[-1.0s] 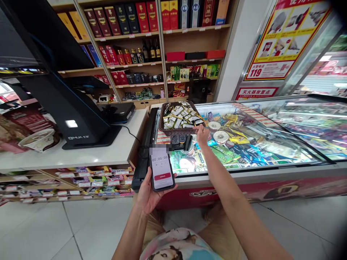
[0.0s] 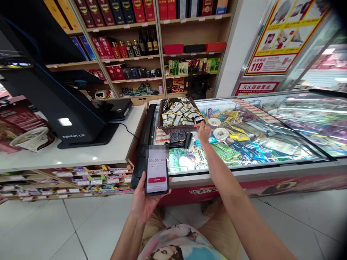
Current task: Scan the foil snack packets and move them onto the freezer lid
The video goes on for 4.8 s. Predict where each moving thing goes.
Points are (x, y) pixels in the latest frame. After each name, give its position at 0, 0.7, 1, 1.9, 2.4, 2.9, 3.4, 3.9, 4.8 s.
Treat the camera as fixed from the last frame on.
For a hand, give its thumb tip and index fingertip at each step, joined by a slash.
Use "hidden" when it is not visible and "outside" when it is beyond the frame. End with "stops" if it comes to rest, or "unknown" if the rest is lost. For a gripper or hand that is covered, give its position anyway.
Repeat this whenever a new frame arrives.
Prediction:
black smartphone: (157, 170) (118, 172) (118, 170) (117, 167) (117, 167) (117, 167) (117, 167) hidden hidden
black handheld barcode scanner: (186, 142) (186, 142) (186, 142) (186, 142) (186, 142) (186, 142) (184, 137) (180, 81) (179, 90)
left hand: (146, 174)/(157, 168) (112, 170)/(119, 167) (113, 163)/(118, 163) (163, 110)/(165, 125) (187, 102)/(183, 119) (185, 105)/(182, 121) (184, 143)/(182, 138) (183, 88)/(177, 95) (182, 94)/(177, 102)
right hand: (203, 121)/(194, 127) (201, 123)/(193, 128) (201, 122)/(193, 127) (195, 110)/(191, 123) (207, 106)/(205, 122) (207, 106)/(203, 123) (202, 116)/(203, 116) (187, 110)/(194, 111) (200, 98)/(201, 103)

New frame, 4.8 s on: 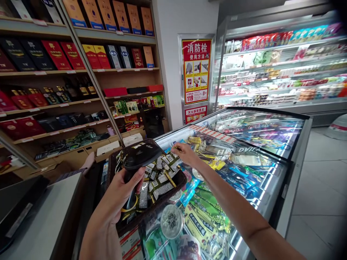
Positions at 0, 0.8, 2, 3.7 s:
black handheld barcode scanner: (138, 159) (151, 163) (144, 162) (137, 159)
foil snack packet: (170, 160) (183, 154) hidden hidden
left hand: (147, 167)/(141, 178) (157, 170)/(149, 180) (149, 168)/(141, 180) (144, 165)/(138, 174)
right hand: (171, 149)/(174, 152) (180, 142)/(188, 147) (173, 161)/(182, 162) unknown

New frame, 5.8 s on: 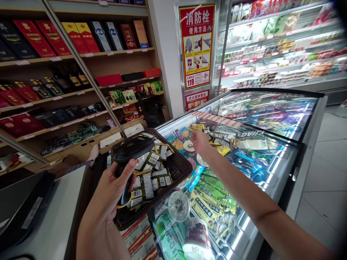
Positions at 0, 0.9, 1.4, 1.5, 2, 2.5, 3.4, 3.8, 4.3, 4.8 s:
black handheld barcode scanner: (131, 153) (140, 154) (151, 148) (153, 149) (153, 146) (134, 147) (138, 147) (146, 147) (144, 146) (138, 147)
foil snack packet: hidden (171, 142) (177, 138) (179, 136) (181, 132) (195, 128) hidden hidden hidden hidden
foil snack packet: hidden hidden hidden hidden hidden hidden (169, 133) (176, 128) (177, 130) (199, 138)
left hand: (138, 157)/(134, 170) (146, 161)/(140, 172) (158, 155)/(152, 166) (158, 154)/(152, 166) (159, 154)/(152, 164) (142, 153)/(135, 164) (146, 154)/(139, 167) (152, 155)/(143, 167) (150, 155)/(142, 166) (144, 154)/(137, 167)

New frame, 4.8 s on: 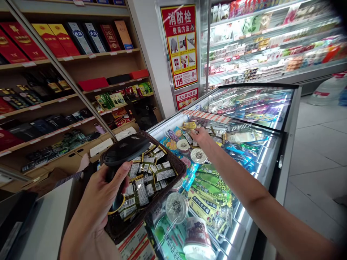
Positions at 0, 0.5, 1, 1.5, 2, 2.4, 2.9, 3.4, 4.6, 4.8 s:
black handheld barcode scanner: (124, 155) (125, 153) (133, 156) (133, 155) (122, 156) (122, 156) (132, 158) (139, 159) (121, 157) (121, 157)
foil snack packet: hidden (159, 171) (169, 138) (168, 132) (188, 131) hidden hidden hidden hidden hidden
foil snack packet: hidden hidden (156, 184) (156, 184) (156, 184) (153, 183) (167, 148) (170, 141) hidden hidden
left hand: (131, 162)/(126, 176) (133, 160)/(128, 175) (139, 165)/(131, 179) (138, 164)/(131, 178) (128, 164)/(122, 180) (128, 163)/(122, 181) (136, 167)/(130, 179) (145, 168)/(137, 177) (127, 164)/(121, 181) (126, 165)/(122, 179)
right hand: (188, 125)/(192, 126) (165, 180)/(160, 168) (169, 132)/(171, 131) (173, 126)/(177, 126) (183, 127)/(186, 127) (156, 189)/(156, 172) (169, 136)/(175, 142) (171, 132)/(179, 138) (147, 193)/(141, 172) (144, 196)/(138, 187)

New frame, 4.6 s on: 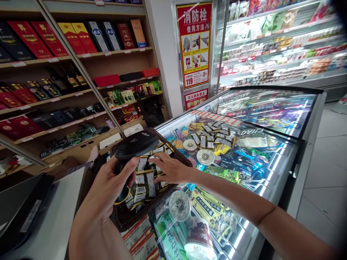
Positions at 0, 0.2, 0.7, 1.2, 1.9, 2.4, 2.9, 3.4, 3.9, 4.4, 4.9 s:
black handheld barcode scanner: (133, 149) (134, 149) (134, 148) (139, 147) (133, 147) (136, 146) (137, 147) (136, 147) (142, 147) (139, 148) (134, 148)
foil snack packet: (145, 185) (146, 187) (166, 141) (172, 132) (197, 137) hidden hidden hidden hidden hidden hidden
foil snack packet: hidden hidden hidden hidden hidden (159, 152) (159, 153) (161, 149) (169, 134) (198, 119) hidden
left hand: (140, 156)/(132, 171) (139, 156)/(133, 169) (140, 157)/(133, 169) (147, 154)/(140, 164) (140, 154)/(134, 165) (142, 154)/(135, 165) (143, 154)/(136, 165) (143, 154)/(135, 166) (147, 156)/(141, 164) (144, 155)/(137, 167) (141, 154)/(134, 165)
right hand: (153, 187)/(149, 166) (150, 189)/(145, 180) (170, 135)/(174, 141) (179, 127)/(178, 131) (198, 128)/(201, 126) (163, 157)/(164, 150) (161, 152)/(162, 153) (167, 148)/(167, 146) (175, 134)/(173, 135) (201, 124)/(202, 121) (164, 152)/(166, 151)

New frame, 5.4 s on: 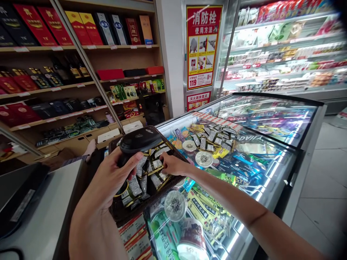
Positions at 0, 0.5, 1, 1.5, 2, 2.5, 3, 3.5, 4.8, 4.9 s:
foil snack packet: (160, 178) (174, 170) (167, 151) (179, 140) (183, 135) (200, 140) hidden hidden hidden hidden
foil snack packet: hidden hidden hidden hidden hidden (165, 150) (161, 153) (161, 143) (177, 132) (177, 131)
left hand: (143, 152)/(137, 161) (145, 153)/(138, 162) (146, 151)/(139, 161) (147, 154)/(140, 164) (147, 156)/(139, 168) (142, 152)/(134, 165) stops
right hand: (164, 173)/(160, 162) (171, 173)/(173, 161) (170, 154)/(165, 150) (181, 129)/(181, 132) (185, 125)/(185, 128) (200, 131)/(199, 129) (170, 157)/(167, 151) (167, 140)/(167, 140) (180, 128)/(182, 126) (183, 128)/(186, 125)

